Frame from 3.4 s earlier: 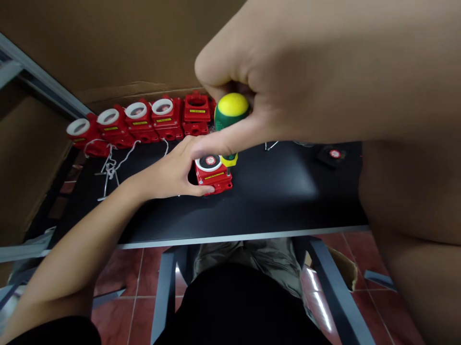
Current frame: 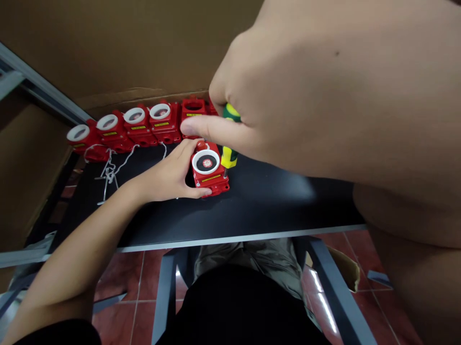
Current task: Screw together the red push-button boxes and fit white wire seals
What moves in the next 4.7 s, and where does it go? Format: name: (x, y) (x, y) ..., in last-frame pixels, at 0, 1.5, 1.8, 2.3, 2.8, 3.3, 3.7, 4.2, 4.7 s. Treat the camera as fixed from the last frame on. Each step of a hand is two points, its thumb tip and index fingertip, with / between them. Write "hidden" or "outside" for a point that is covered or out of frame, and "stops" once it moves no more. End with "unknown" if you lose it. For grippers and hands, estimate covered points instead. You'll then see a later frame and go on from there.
red push-button box with white ring: (210, 170) (210, 176) (212, 184) (212, 186) (211, 173) (212, 176) (214, 174) (226, 183) (223, 180)
green and yellow screwdriver: hidden (255, 49) (253, 115) (243, 148) (245, 153) stops
left hand: (214, 195)/(214, 142) (210, 209)/(206, 138) (208, 202)/(207, 163) (215, 208)/(214, 172) (216, 193)/(209, 158) (215, 195)/(212, 163) (217, 195)/(211, 162) (224, 201)/(226, 165) (207, 194)/(222, 165)

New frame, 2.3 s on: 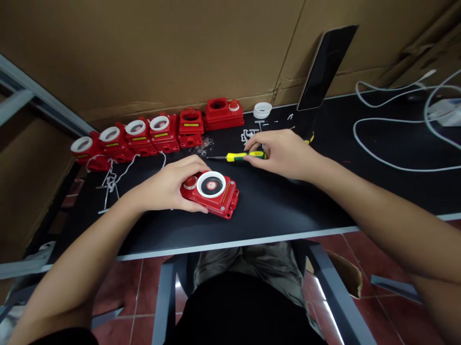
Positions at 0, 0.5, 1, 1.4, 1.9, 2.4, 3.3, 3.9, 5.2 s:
red push-button box with white ring: (210, 193) (208, 180) (210, 183) (212, 181) (223, 189) (220, 186) (224, 185) (217, 173) (202, 171)
white seal string: hidden hidden hidden hidden hidden hidden (257, 138) (284, 128) (200, 155)
left hand: (213, 213)/(212, 179) (213, 199)/(207, 165) (213, 201)/(209, 170) (215, 201)/(208, 169) (222, 207)/(223, 172) (205, 200)/(219, 172) (215, 201)/(222, 170) (205, 188)/(209, 154) unknown
right hand: (245, 158)/(245, 155) (246, 167)/(245, 164) (247, 168)/(245, 164) (250, 154)/(252, 156) (268, 126)/(263, 133) (303, 105)/(296, 106) (257, 144)/(253, 139) (267, 111)/(276, 112) (229, 169)/(234, 164)

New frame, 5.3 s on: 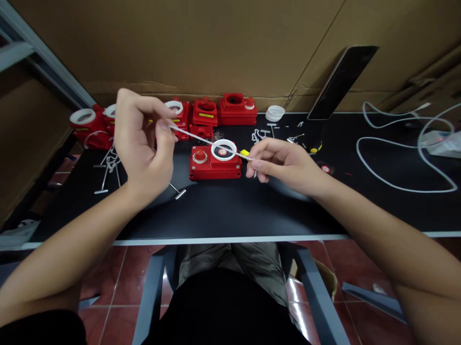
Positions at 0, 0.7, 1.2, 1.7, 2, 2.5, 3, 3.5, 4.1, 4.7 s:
white seal string: (215, 144) (199, 144) (239, 180) (234, 182) (237, 180) (237, 187) (233, 192) (240, 177) (226, 189) (238, 184)
left hand: (189, 135)/(184, 113) (145, 111)/(138, 98) (220, 176)/(228, 181) (225, 181)/(211, 192) (213, 179)/(229, 186) (235, 189)/(232, 186) (234, 186)/(230, 191) (230, 184)/(229, 187) (235, 179)/(227, 185) (241, 179)/(234, 183)
right hand: (247, 166)/(249, 162) (247, 170)/(247, 168) (245, 179)/(243, 177) (239, 183)/(242, 174) (238, 180)/(241, 174) (235, 191)/(241, 181) (270, 139)/(271, 147) (289, 130)/(282, 126) (289, 128)/(282, 127) (291, 130)/(288, 131)

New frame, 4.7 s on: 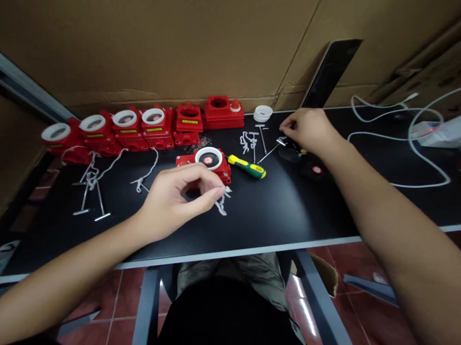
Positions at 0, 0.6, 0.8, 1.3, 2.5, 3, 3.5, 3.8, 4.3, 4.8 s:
white seal string: (223, 198) (224, 187) (222, 185) (226, 186) (230, 192) (229, 191) (228, 193) (228, 194) (231, 199) (230, 199)
small silver screw: hidden (274, 128) (240, 171) (235, 189) (233, 192) (232, 196) (232, 194) (232, 194) (233, 200) (232, 200)
left hand: (226, 193)/(219, 198) (226, 194)/(214, 201) (224, 192)/(214, 199) (225, 194)/(217, 199) (238, 206)/(227, 200) (237, 203)/(225, 198) (232, 200)/(231, 196) (230, 199)/(234, 196) (228, 202)/(229, 206) (223, 204)/(228, 207)
right hand: (281, 130)/(278, 131) (267, 134)/(272, 131) (235, 184)/(244, 176) (231, 195)/(239, 195) (230, 217)/(241, 201) (229, 215)/(239, 204) (227, 214)/(238, 201) (227, 212)/(237, 201) (236, 201)/(243, 210) (232, 203)/(243, 208)

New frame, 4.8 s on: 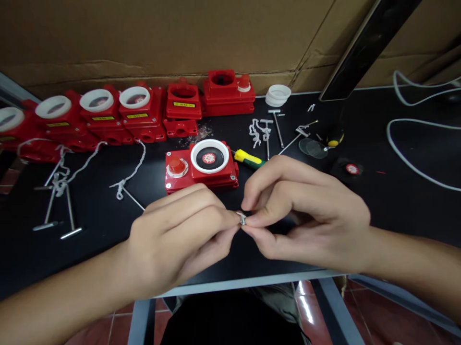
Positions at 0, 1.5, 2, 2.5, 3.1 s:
white seal string: (241, 218) (238, 224) (241, 221) (245, 231) (242, 241)
small silver screw: (243, 220) (243, 223) (244, 226) (249, 235) (249, 244)
left hand: (230, 223)/(237, 229) (233, 229)/(231, 229) (234, 239)/(233, 233) (238, 248)/(241, 238) (231, 241)/(240, 238)
right hand: (244, 226)/(261, 235) (244, 224)/(245, 235) (245, 230)/(246, 239) (247, 237)/(253, 250) (248, 248)/(258, 265)

